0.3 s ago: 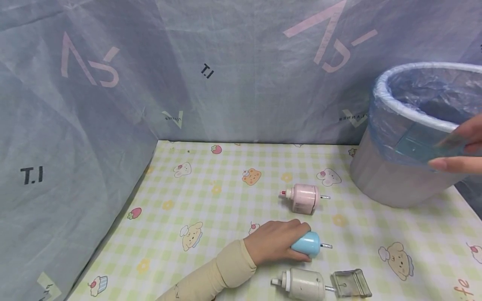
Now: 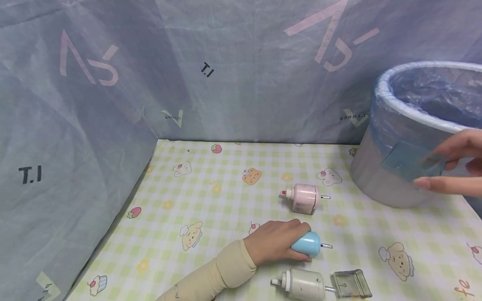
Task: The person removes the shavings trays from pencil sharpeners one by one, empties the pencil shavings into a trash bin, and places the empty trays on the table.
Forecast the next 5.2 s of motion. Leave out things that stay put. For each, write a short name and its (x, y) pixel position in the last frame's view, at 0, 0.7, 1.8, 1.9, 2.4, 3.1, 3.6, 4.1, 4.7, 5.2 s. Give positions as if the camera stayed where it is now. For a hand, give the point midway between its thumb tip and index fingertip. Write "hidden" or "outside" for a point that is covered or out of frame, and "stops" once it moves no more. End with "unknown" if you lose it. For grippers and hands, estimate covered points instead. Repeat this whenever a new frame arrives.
translucent blue shavings tray: hidden (389, 194) (358, 224) (357, 225) (345, 237) (338, 241) (338, 243) stops

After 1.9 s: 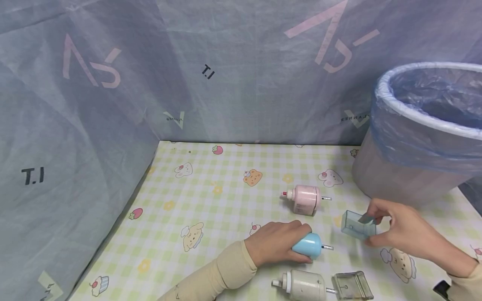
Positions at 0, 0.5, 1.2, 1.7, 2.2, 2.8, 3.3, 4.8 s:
translucent blue shavings tray: (358, 226) (346, 238) (338, 242) (338, 244) stops
left hand: (309, 251) (310, 250) (310, 250) (310, 250) (310, 250) (310, 252) (310, 227) (319, 202)
right hand: (368, 234) (357, 247) (345, 247) (344, 249) (348, 254) (347, 252) (357, 230) (354, 225)

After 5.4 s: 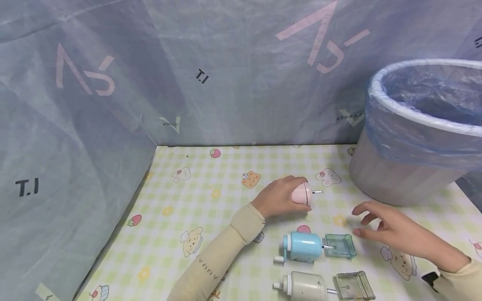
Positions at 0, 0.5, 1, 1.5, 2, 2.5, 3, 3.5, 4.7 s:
pink pencil sharpener: (300, 195) (297, 195) (303, 199) (306, 201) (308, 203) (308, 206) (307, 207) stops
left hand: (310, 197) (308, 197) (317, 203) (321, 206) (324, 210) (325, 213) (324, 213) (323, 215) (321, 216)
right hand: (354, 223) (345, 213) (323, 212) (317, 210) (317, 213) (320, 216) (322, 217) (324, 219) (332, 222)

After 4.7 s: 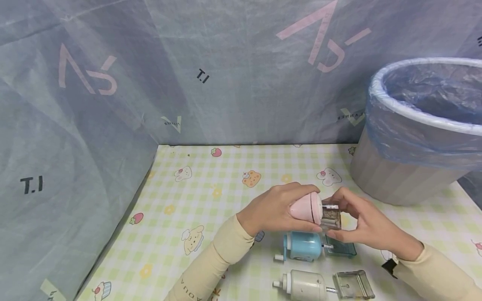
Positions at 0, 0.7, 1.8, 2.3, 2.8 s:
pink pencil sharpener: (305, 209) (301, 204) (296, 202) (298, 206) (298, 207)
translucent brownish shavings tray: (331, 217) (331, 215) (344, 210) (347, 209) (350, 210)
left hand: (321, 215) (316, 210) (310, 206) (310, 211) (310, 212)
right hand: (332, 221) (336, 218) (348, 216) (351, 215) (354, 216)

